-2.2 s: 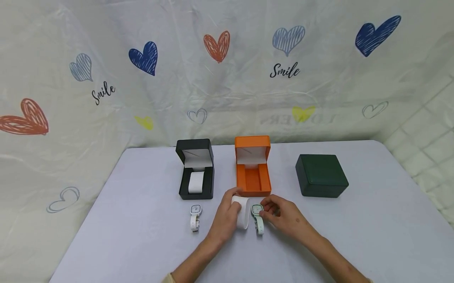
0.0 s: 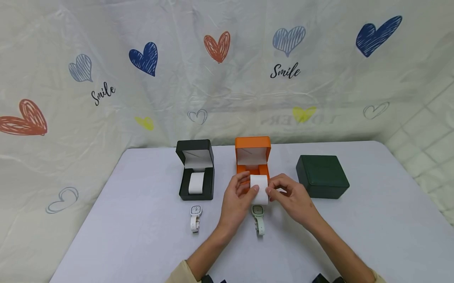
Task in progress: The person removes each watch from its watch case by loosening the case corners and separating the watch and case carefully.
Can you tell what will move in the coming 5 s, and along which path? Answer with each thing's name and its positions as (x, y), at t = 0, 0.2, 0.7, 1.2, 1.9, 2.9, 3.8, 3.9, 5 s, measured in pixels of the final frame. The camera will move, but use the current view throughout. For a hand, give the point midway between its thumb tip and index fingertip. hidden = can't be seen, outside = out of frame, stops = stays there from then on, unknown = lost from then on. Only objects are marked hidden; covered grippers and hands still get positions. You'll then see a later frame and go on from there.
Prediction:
white watch cushion: (259, 189) (260, 184) (259, 178) stops
right hand: (273, 191) (275, 186) (272, 179) (269, 178) (267, 178) (266, 181) (266, 180) (266, 179) (283, 180)

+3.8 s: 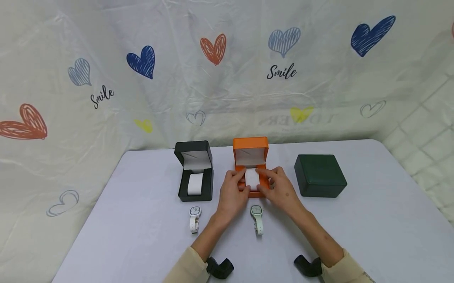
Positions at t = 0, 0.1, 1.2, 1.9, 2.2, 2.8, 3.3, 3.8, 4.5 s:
left hand: (253, 178) (254, 177) (262, 178) (280, 181) (287, 184) (295, 189) (299, 191) (304, 191) (309, 188)
right hand: (264, 180) (264, 179) (280, 179) (311, 173) (322, 173) (335, 173) stops

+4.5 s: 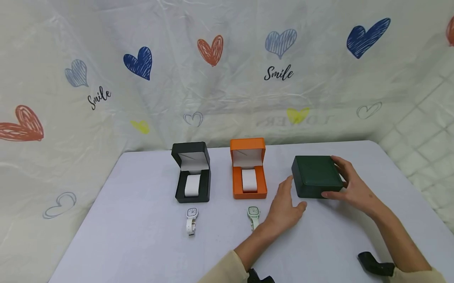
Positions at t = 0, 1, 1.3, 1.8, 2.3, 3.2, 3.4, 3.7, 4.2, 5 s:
dark green watch box: (317, 176) (318, 176) (318, 176) (318, 176) (319, 175) (317, 170) (317, 169) (316, 168) stops
left hand: (306, 188) (311, 184) (311, 181) (311, 181) (312, 184) stops
right hand: (334, 174) (336, 175) (336, 176) (337, 175) (337, 170) (337, 155) (336, 154) (334, 150) (339, 145) (334, 160)

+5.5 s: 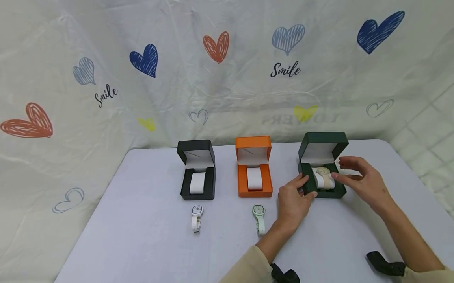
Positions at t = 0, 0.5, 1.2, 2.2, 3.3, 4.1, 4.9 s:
beige watch: (325, 175) (325, 175) (324, 177) (325, 177) (332, 176) (329, 180) (330, 183)
right hand: (344, 168) (330, 174) (328, 179) (330, 179) (337, 175) (338, 182) (337, 186)

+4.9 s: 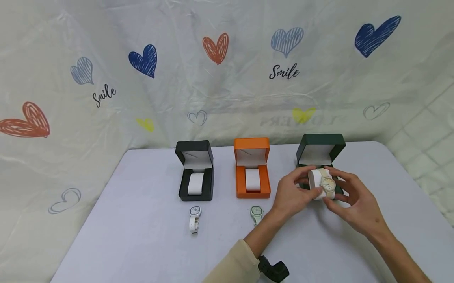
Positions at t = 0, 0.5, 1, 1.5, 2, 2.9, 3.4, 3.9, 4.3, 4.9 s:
white watch cushion: (319, 184) (317, 185) (320, 189) (322, 194) (322, 193) (320, 197) (320, 197) (320, 192) stops
beige watch: (328, 185) (326, 185) (330, 190) (332, 196) (330, 194) (328, 199) (328, 198) (330, 193) stops
left hand: (326, 179) (324, 179) (328, 183) (330, 190) (326, 187) (327, 192) (326, 192) (327, 187) stops
right hand: (335, 188) (333, 189) (332, 190) (332, 196) (334, 195) (340, 190) (339, 191) (340, 191) (336, 196) (337, 198)

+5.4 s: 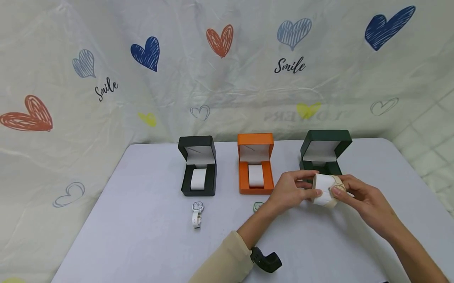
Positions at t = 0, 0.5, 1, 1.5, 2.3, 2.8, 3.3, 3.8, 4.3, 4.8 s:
white watch cushion: (323, 189) (323, 190) (322, 190) (322, 188) (322, 186) (321, 183) (317, 179) (310, 181) (315, 187) (313, 190)
left hand: (328, 184) (327, 184) (325, 183) (325, 182) (325, 181) (323, 178) (323, 172) (316, 172) (328, 181) (331, 187)
right hand: (341, 196) (342, 196) (343, 196) (344, 196) (346, 194) (348, 192) (356, 190) (357, 188) (351, 189) (345, 191)

